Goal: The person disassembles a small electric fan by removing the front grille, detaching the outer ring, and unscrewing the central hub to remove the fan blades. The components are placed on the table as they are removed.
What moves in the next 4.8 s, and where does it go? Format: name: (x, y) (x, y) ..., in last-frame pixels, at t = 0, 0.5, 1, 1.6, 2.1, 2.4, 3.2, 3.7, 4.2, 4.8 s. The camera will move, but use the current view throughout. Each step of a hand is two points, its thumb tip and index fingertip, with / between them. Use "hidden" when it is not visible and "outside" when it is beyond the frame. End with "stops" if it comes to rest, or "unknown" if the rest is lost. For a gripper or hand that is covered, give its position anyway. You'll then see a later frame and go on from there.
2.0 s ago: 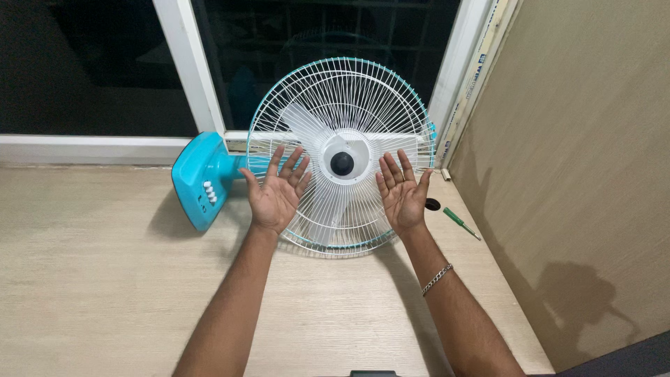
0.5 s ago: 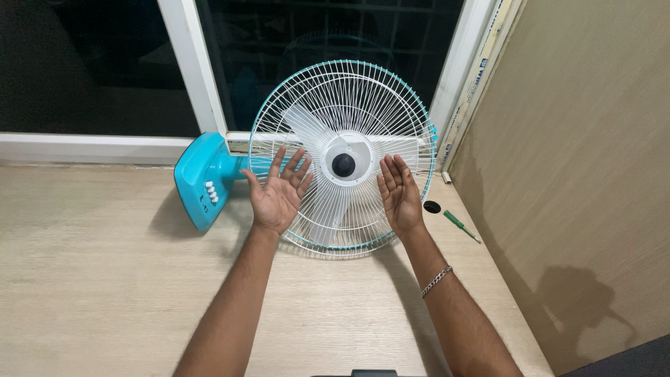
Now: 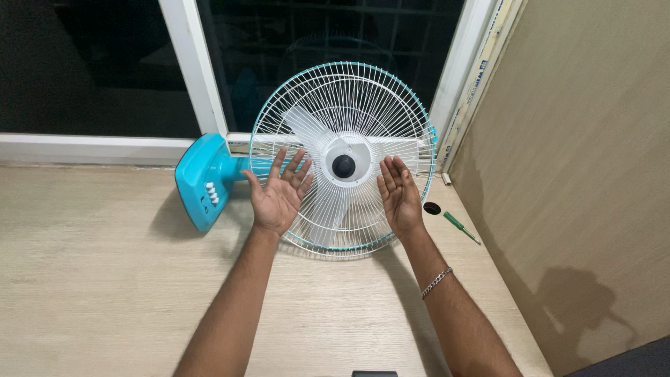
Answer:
left hand: (242, 171)/(285, 149) (240, 171)/(285, 148) (241, 172)/(285, 149) (241, 172)/(285, 149) (241, 171)/(285, 149) (241, 170)/(285, 149) (251, 167)/(285, 149) (309, 188)/(290, 153) (306, 196)/(272, 175) (290, 192)/(245, 163)
right hand: (406, 171)/(395, 159) (406, 171)/(394, 159) (406, 172)/(392, 159) (406, 171)/(391, 160) (406, 172)/(391, 159) (407, 171)/(391, 159) (404, 171)/(391, 159) (396, 174)/(390, 163) (401, 184)/(408, 175) (411, 187)/(431, 170)

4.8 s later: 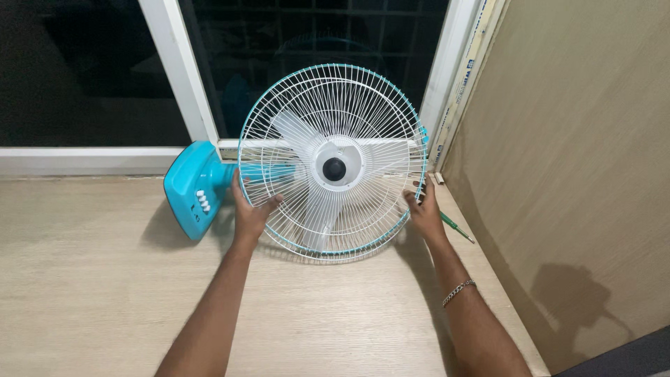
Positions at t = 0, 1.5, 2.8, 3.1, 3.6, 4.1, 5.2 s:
teal table fan body with blades and rear guard: (311, 174) (311, 172) (310, 176) (311, 176) (308, 180) (309, 181) (281, 187)
white front grille with teal ring: (336, 162) (346, 164) (346, 166) (346, 166) (343, 172) (345, 174) (321, 173)
green screwdriver: (454, 226) hidden hidden hidden (474, 161) hidden (466, 235)
left hand: (282, 197)/(237, 170) (281, 196)/(250, 174) (283, 204)/(255, 178) (283, 212)/(257, 191) (279, 220)/(251, 197) (282, 225)/(251, 200) (202, 202)/(207, 197)
right hand: (404, 190)/(424, 172) (416, 172)/(412, 187) (379, 186)/(377, 202) (376, 192)/(374, 210) (467, 165)/(481, 147) (450, 226)/(449, 222) (446, 168)/(429, 185)

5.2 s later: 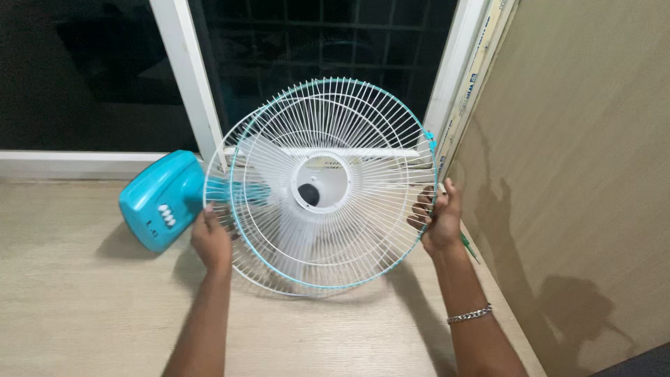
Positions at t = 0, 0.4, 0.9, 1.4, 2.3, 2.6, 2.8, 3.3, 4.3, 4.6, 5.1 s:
teal table fan body with blades and rear guard: (286, 196) (229, 196) (109, 210) (87, 218) stops
white front grille with teal ring: (326, 182) (343, 167) (370, 214) (373, 203) (374, 180) (352, 206) (340, 226) (343, 233) (350, 199) (357, 182) (365, 187)
green screwdriver: (469, 248) (469, 248) (469, 248) (469, 248) (469, 248) (469, 248) (469, 248) hidden hidden (436, 240) (442, 240)
left hand: (208, 208)/(213, 204) (149, 216)/(155, 214) (27, 238)/(31, 243) (44, 220)/(23, 218) (328, 250)/(313, 217) (257, 215)/(283, 208) (266, 220)/(284, 217) (264, 224)/(258, 225) (281, 234)/(280, 219) (289, 221)/(287, 208) (308, 234)/(297, 217)
right hand: (450, 180)/(433, 196) (463, 182)/(445, 200) (475, 203)/(461, 217) (468, 213)/(451, 221) (480, 198)/(465, 211) (375, 272)/(399, 261) (361, 289)/(381, 278) (439, 235)/(453, 223) (447, 223)/(437, 235) (422, 232)/(426, 235) (433, 236)/(432, 235)

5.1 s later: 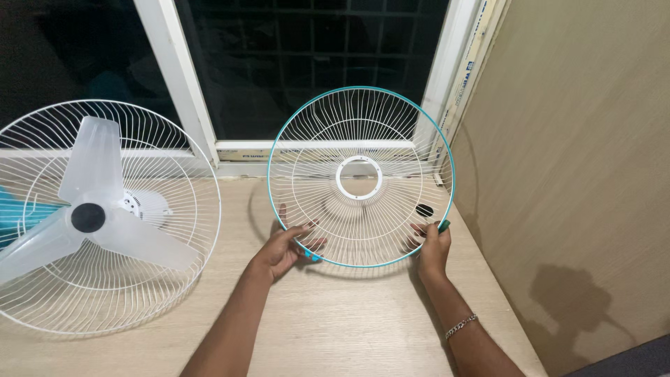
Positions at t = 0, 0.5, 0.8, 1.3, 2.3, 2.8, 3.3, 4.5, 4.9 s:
white front grille with teal ring: (359, 177) (347, 152) (327, 140) (315, 137) (307, 127) stops
green screwdriver: (439, 230) (421, 231) (374, 239) (329, 245) (327, 245) (321, 247) (316, 245) stops
left hand: (302, 227)/(290, 210) (304, 234)/(301, 216) (304, 229)/(314, 220) stops
right hand: (429, 226)/(428, 225) (429, 218)/(416, 221) (385, 226)/(373, 238) (324, 250)/(325, 240) (321, 253)/(336, 237) (325, 252)/(327, 241) (321, 253)/(329, 244) (318, 258)/(317, 244) (320, 257)/(318, 247)

